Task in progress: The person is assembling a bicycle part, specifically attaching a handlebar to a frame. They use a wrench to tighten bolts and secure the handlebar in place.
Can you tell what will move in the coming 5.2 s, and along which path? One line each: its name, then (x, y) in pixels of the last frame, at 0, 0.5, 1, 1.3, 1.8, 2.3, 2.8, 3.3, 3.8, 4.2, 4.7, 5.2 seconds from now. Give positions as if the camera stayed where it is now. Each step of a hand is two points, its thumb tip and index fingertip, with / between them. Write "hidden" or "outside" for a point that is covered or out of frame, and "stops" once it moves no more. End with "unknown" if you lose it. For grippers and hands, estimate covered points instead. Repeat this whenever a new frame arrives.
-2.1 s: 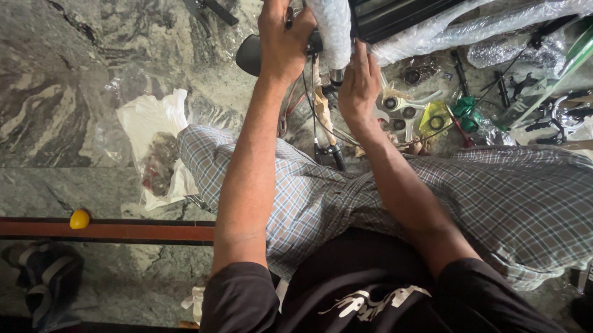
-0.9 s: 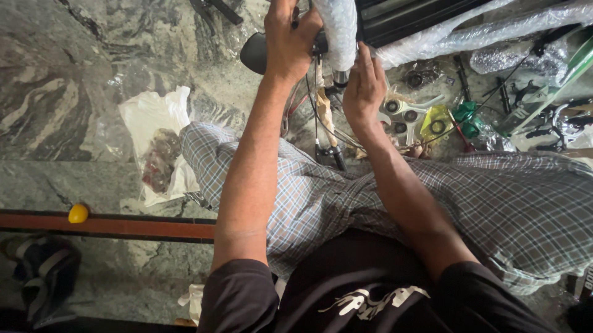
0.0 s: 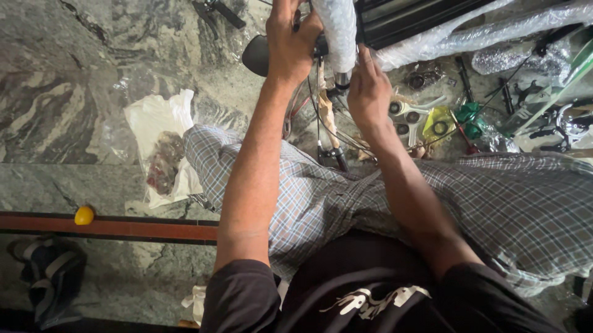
right hand: (360, 66)/(361, 44) (364, 64)/(358, 45) (361, 64)/(366, 44) (359, 58)/(362, 38) (361, 68)/(360, 46) (366, 67)/(361, 45) (365, 67)/(369, 44) (360, 68)/(360, 44) (369, 63)/(373, 42) (367, 70)/(366, 42) (367, 66)/(373, 42) (366, 63)/(368, 35)

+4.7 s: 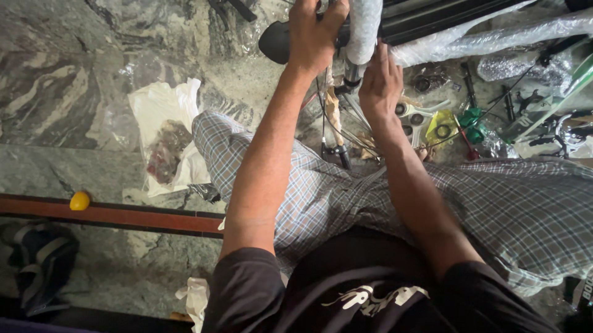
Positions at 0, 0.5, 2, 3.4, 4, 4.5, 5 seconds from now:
small silver wrench: (380, 43) (375, 43) (381, 43) (376, 61) (382, 50) (377, 46) (373, 51)
right hand: (376, 65)/(384, 42) (376, 61)/(380, 34) (375, 63)/(379, 40) (374, 75)/(368, 51) (380, 68)/(384, 45) (375, 63)/(380, 46) (369, 68)/(372, 40)

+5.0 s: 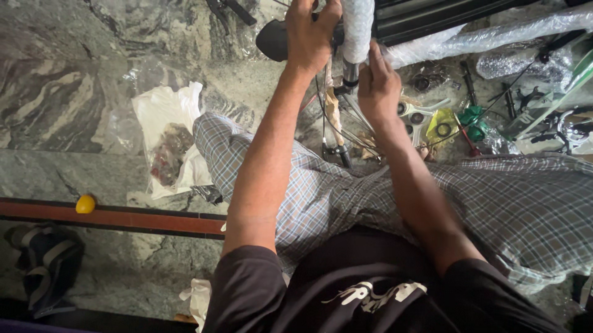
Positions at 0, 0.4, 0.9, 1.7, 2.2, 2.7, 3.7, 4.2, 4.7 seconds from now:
small silver wrench: (371, 47) (376, 45) (374, 46) (375, 44) (376, 52) (368, 59) (365, 60) (369, 55) (372, 53)
dark-handled pliers: (316, 9) (319, 9) (316, 10) (319, 8) (315, 5) outside hidden hidden outside
left hand: (337, 1)/outside (340, 0)/(329, 2) (337, 2)/outside (341, 3)/outside (336, 3)/outside (335, 7)/outside (324, 28)/(326, 16) (327, 18)/(329, 8) (346, 13)/outside
right hand: (367, 64)/(370, 36) (376, 62)/(375, 47) (373, 61)/(372, 44) (374, 63)/(375, 46) (376, 69)/(369, 53) (368, 69)/(366, 55) (370, 74)/(368, 56) (368, 71)/(371, 48) (374, 62)/(372, 50)

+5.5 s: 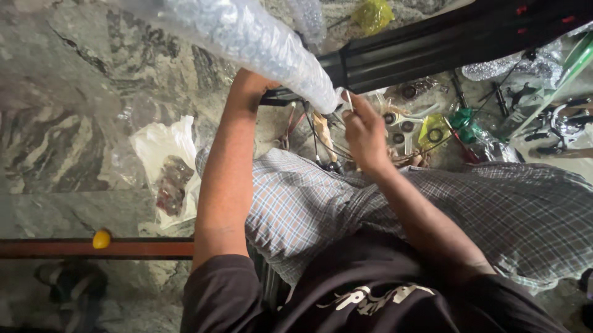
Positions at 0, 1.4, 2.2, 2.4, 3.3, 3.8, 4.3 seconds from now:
small silver wrench: (348, 98) (341, 86) (344, 89) (355, 91) (345, 93) (345, 84) (349, 90)
left hand: (298, 61)/(291, 41) (311, 50)/(308, 32) (311, 59)/(311, 37) (311, 60)/(312, 37) (310, 63)/(311, 36) stops
right hand: (348, 112)/(342, 94) (342, 99)/(341, 81) (344, 105)/(339, 95) (351, 100)/(347, 101) (348, 105)/(343, 83) (343, 93)/(341, 77) (346, 99)/(343, 85)

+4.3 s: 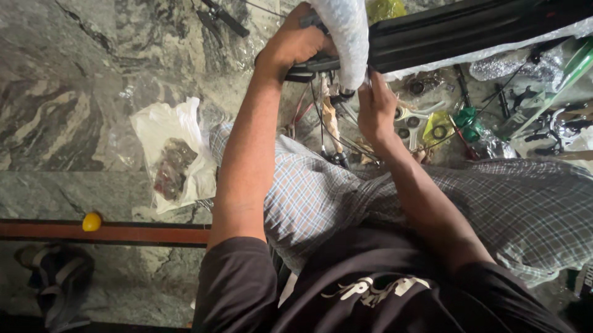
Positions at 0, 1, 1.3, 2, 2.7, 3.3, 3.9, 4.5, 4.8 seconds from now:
left hand: (335, 49)/(339, 19) (344, 51)/(349, 28) (343, 51)/(348, 30) (338, 55)/(338, 21) (341, 55)/(347, 24) stops
right hand: (365, 86)/(363, 72) (372, 89)/(368, 67) (378, 84)/(373, 82) (368, 84)/(368, 65) (369, 80)/(367, 62) (369, 81)/(367, 77) (365, 77)/(368, 60) (369, 78)/(369, 71) (368, 78)/(369, 58)

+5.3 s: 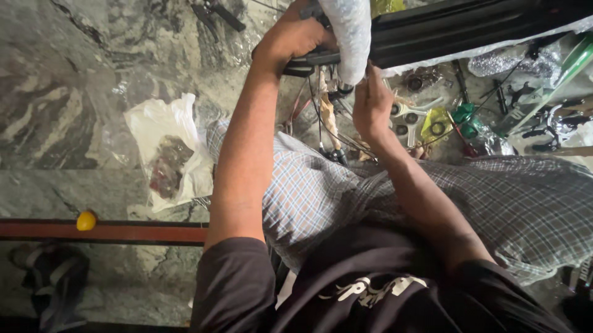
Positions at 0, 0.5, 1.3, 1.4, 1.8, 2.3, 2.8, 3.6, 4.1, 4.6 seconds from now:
left hand: (341, 47)/(344, 23) (339, 46)/(342, 21) (338, 45)/(337, 21) (338, 45)/(339, 19) (340, 45)/(343, 18) (341, 45)/(347, 20) (341, 40)/(342, 16) (347, 39)/(341, 12) (337, 31)/(340, 19) (340, 34)/(341, 17)
right hand: (364, 82)/(366, 61) (361, 75)/(363, 54) (361, 71)/(364, 54) (359, 81)/(358, 61) (368, 80)/(368, 56) (366, 76)/(363, 68) (364, 86)/(363, 81) (371, 74)/(368, 70) (363, 74)/(362, 60) (360, 83)/(356, 72)

